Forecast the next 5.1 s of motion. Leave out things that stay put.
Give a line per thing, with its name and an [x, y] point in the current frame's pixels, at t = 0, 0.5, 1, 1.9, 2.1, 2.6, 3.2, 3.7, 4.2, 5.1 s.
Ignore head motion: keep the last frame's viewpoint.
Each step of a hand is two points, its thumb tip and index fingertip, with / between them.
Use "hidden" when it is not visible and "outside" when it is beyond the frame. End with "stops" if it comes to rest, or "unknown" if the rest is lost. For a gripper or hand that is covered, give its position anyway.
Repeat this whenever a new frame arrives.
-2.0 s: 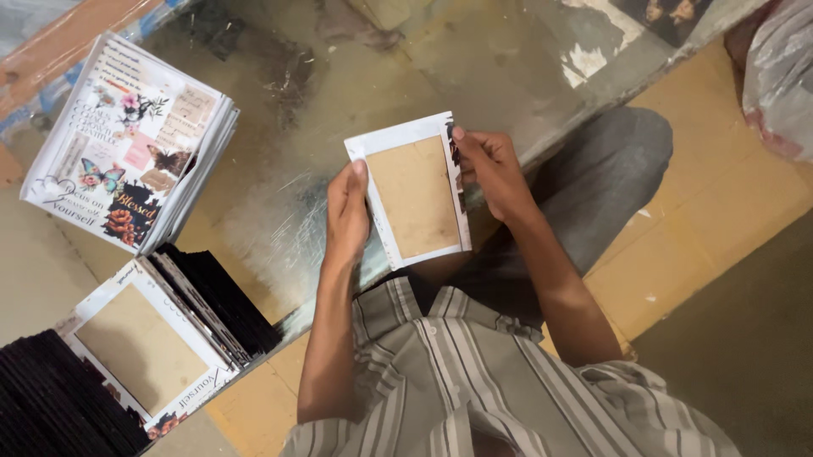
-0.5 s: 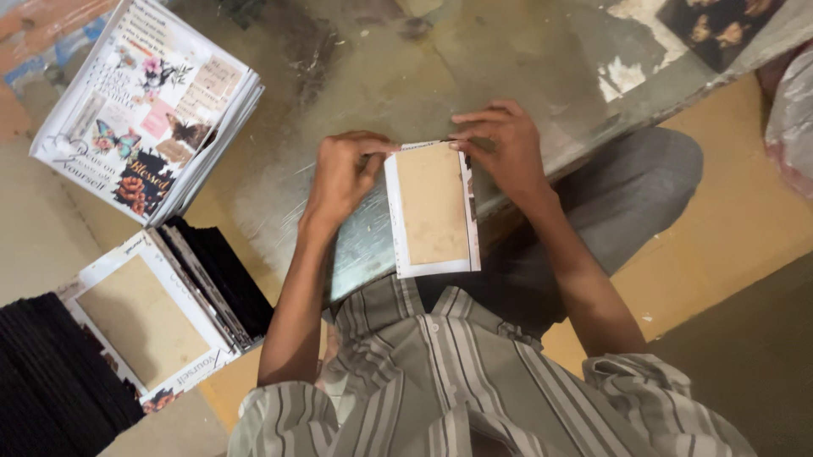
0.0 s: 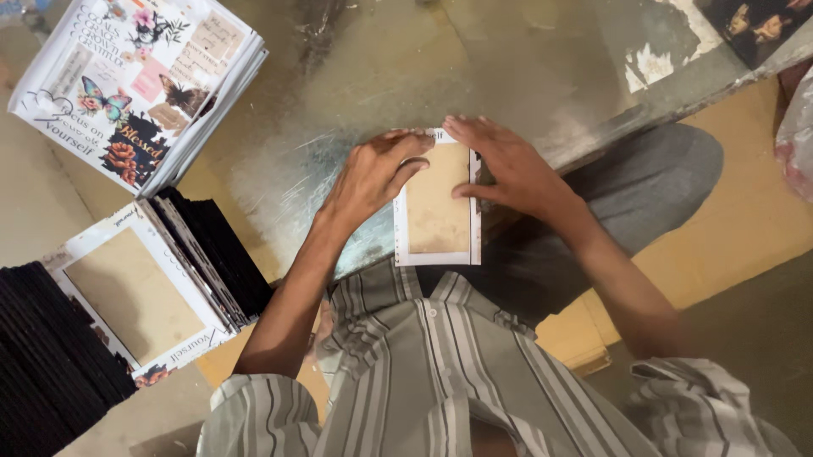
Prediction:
cardboard cover wrapped in butterfly-print paper: [437, 198] [428, 185] [423, 199] [496, 154] [482, 158] [470, 166] [432, 163] [430, 159] [429, 153] [438, 139]
left hand: [423, 166]/[427, 143] [467, 63]/[463, 33] [512, 92]/[534, 57] [435, 194]/[438, 189] [427, 151]/[438, 174] [426, 126]/[443, 133] [397, 104]/[357, 28] [350, 54]/outside [355, 61]/outside [401, 138]/[408, 77]
right hand: [454, 196]/[450, 124] [449, 170]/[456, 130] [436, 182]/[519, 94] [502, 158]/[508, 132] [482, 167]/[484, 142] [471, 174]/[477, 148] [434, 170]/[510, 93] [425, 167]/[500, 92] [427, 162]/[504, 88] [426, 148]/[495, 82]

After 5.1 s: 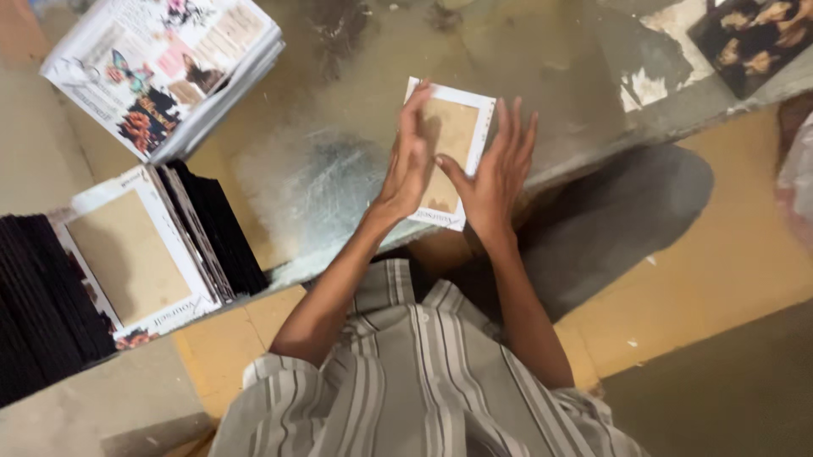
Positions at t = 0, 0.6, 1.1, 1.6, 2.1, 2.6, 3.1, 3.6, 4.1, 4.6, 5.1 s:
cardboard cover wrapped in butterfly-print paper: [447, 152] [444, 156] [429, 191] [431, 191] [432, 195] [437, 199] [437, 198] [438, 203] [432, 198] [418, 201] [416, 209]
left hand: [414, 147]/[425, 93] [391, 151]/[397, 107] [398, 125]/[412, 132] [384, 129]/[399, 142] [399, 130]/[403, 153] [399, 151]/[411, 141] [415, 180]/[410, 120] [420, 184]/[424, 150] [344, 55]/[362, 57] [449, 89]/[433, 64] [475, 104]/[478, 65]
right hand: [435, 161]/[505, 106] [490, 167]/[517, 140] [500, 137]/[471, 135] [491, 130]/[471, 144] [477, 139]/[472, 141] [475, 155]/[469, 146] [462, 150]/[462, 143] [446, 201]/[439, 141] [446, 191]/[441, 152] [434, 188]/[469, 126] [434, 208]/[491, 118]

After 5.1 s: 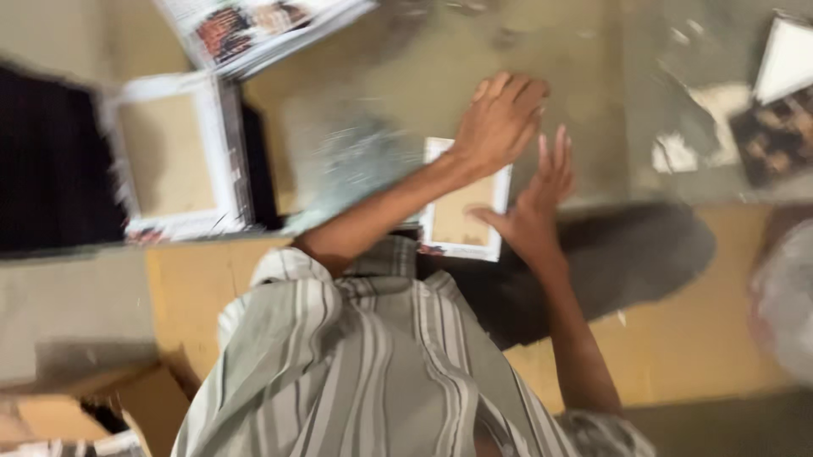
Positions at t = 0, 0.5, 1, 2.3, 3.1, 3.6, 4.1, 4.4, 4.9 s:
cardboard cover wrapped in butterfly-print paper: [464, 203] [446, 180] [172, 153] [160, 111] [164, 152] stops
left hand: [530, 125]/[543, 91] [427, 165]/[448, 139] [252, 224]/[182, 163] [229, 78]/[122, 3] [247, 78]/outside outside outside outside outside
right hand: [466, 212]/[545, 141] [481, 200]/[578, 146] [508, 89]/[566, 6] [501, 108]/[525, 47] [499, 111]/[520, 53] [494, 111]/[509, 57] [493, 110]/[507, 62] stops

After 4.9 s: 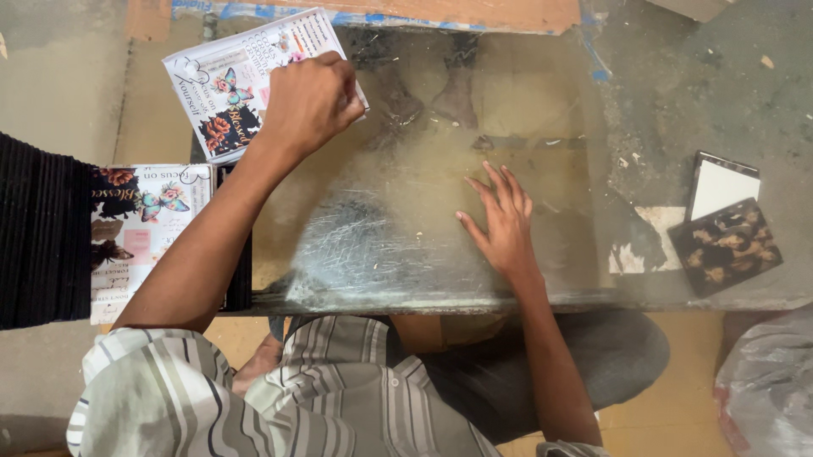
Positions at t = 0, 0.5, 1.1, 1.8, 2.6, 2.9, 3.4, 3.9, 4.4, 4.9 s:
cardboard cover wrapped in butterfly-print paper: [262, 84] [262, 84] [260, 83] [260, 84] [235, 89] [224, 90] [235, 88] [208, 13] [256, 282] [392, 308]
left hand: [352, 99]/[341, 95] [350, 100]/[343, 95] [326, 84]/[331, 86] [341, 80]/[334, 82] [337, 86]/[340, 86] [340, 87]/[341, 87] [334, 78]/[336, 81] outside [132, 155]/[177, 139] [283, 174]/[286, 153]
right hand: [459, 216]/[470, 180] [460, 216]/[470, 181] [461, 216]/[471, 181] [461, 214]/[470, 181] [348, 95]/[342, 64] [345, 94]/[347, 80] [350, 91]/[353, 82] [356, 100]/[356, 91] [435, 268]/[398, 201] [460, 327]/[445, 298]

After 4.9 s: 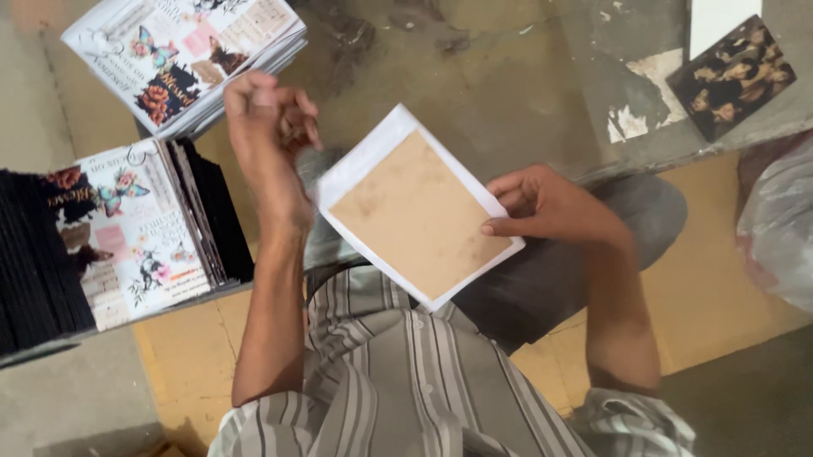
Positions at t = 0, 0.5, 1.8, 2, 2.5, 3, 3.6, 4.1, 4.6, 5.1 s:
cardboard cover wrapped in butterfly-print paper: [419, 209] [454, 228] [455, 189] [449, 186] [469, 183] [470, 188] [504, 198] [472, 230] [457, 227] [466, 186]
left hand: [289, 88]/[287, 72] [430, 226]/[461, 196] [436, 178]/[446, 162] [472, 192]/[453, 145] [450, 151]/[432, 128] [412, 161]/[417, 153] [584, 310]/[624, 271] [548, 243]/[577, 189] [425, 218]/[454, 192] [429, 174]/[454, 150]
right hand: [486, 230]/[467, 207] [496, 218]/[489, 198] [468, 191]/[513, 141] [470, 192]/[508, 141] [444, 206]/[520, 146] [489, 211]/[493, 192] [511, 222]/[517, 203] [497, 251]/[496, 244] [492, 219]/[488, 199] [497, 172]/[493, 156]

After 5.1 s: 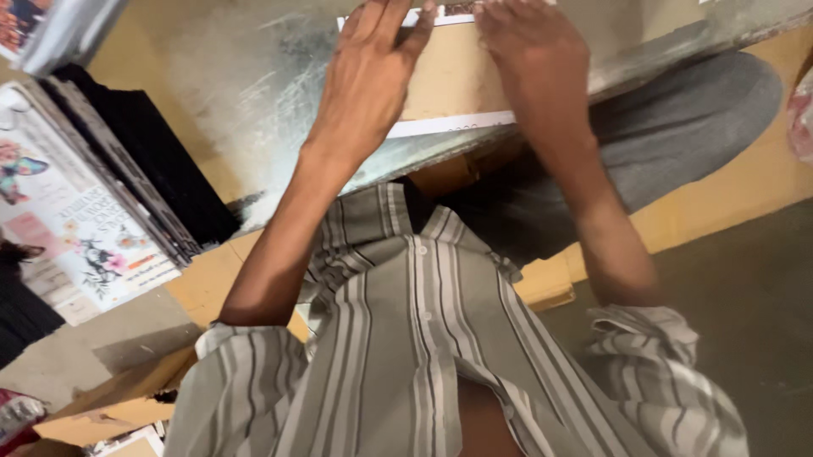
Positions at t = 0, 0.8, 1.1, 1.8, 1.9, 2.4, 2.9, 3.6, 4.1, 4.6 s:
cardboard cover wrapped in butterfly-print paper: [447, 70] [457, 66] [429, 61] [493, 110] [477, 127] [474, 131] [461, 134] stops
left hand: [392, 57]/[423, 10] [439, 80]/[427, 26] [328, 76]/[280, 18] [444, 93]/[449, 88] [447, 49]/[466, 57] [426, 34]/[443, 71] [422, 24]/[440, 76] [445, 45]/[451, 67] [442, 35]/[457, 73] [453, 50]/[465, 62]
right hand: [492, 39]/[484, 13] [454, 98]/[520, 5] [451, 96]/[530, 11] [515, 101]/[540, 51] [503, 101]/[513, 61] [558, 25]/[520, 40] [523, 53]/[513, 48] [520, 55]/[509, 47] [521, 54]/[511, 44] [526, 48]/[513, 41]

